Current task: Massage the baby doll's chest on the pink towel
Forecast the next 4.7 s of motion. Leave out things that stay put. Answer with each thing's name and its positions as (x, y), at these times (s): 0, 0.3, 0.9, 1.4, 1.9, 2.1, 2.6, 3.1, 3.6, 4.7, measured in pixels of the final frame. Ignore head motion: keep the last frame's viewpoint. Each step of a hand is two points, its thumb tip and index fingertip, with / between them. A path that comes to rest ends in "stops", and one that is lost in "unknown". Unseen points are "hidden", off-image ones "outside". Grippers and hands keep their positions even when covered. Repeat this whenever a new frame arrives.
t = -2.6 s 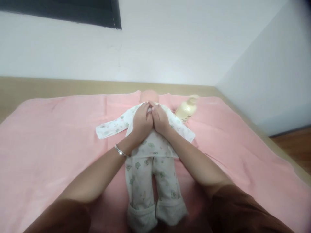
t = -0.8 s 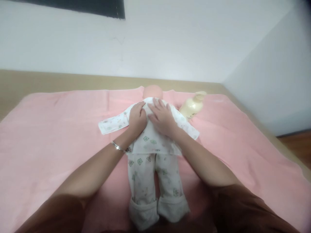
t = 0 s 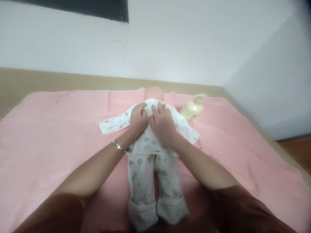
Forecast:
left hand: (143, 111)/(147, 105) (143, 110)/(147, 105) (152, 113)/(152, 103) (149, 112)/(151, 106) (146, 108)/(146, 102) (151, 115)/(154, 106) (148, 110)/(148, 103) (148, 110)/(149, 103) (151, 112)/(152, 107) (152, 112)/(150, 107)
right hand: (152, 117)/(152, 106) (150, 120)/(146, 109) (157, 110)/(157, 103) (155, 112)/(154, 104) (150, 120)/(150, 108) (157, 111)/(156, 101) (151, 120)/(151, 108) (155, 111)/(154, 102) (159, 110)/(158, 104) (157, 109)/(158, 107)

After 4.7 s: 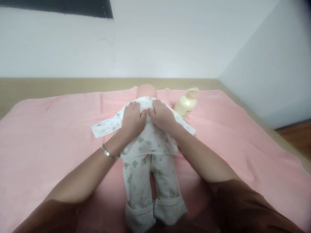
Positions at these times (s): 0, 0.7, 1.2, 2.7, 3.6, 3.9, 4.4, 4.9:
right hand: (150, 108)/(151, 106) (150, 109)/(150, 106) (150, 108)/(151, 106) (149, 110)/(151, 102) (150, 107)/(154, 102) (148, 110)/(152, 109) (150, 108)/(153, 103) (147, 119)/(147, 108)

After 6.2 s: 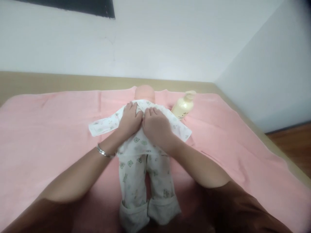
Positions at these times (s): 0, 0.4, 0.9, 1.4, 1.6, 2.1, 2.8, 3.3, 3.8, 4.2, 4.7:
left hand: (139, 112)/(138, 104) (144, 116)/(144, 108) (141, 112)/(137, 104) (144, 114)/(146, 114) (141, 111)/(144, 109) (141, 111)/(141, 104) stops
right hand: (146, 118)/(146, 112) (148, 110)/(149, 103) (147, 112)/(148, 104) (150, 109)/(151, 109) (150, 116)/(149, 115) (148, 115)/(147, 115) (148, 111)/(145, 100) (145, 112)/(142, 103) (148, 111)/(145, 99) (146, 112)/(142, 102) (166, 92)/(165, 75)

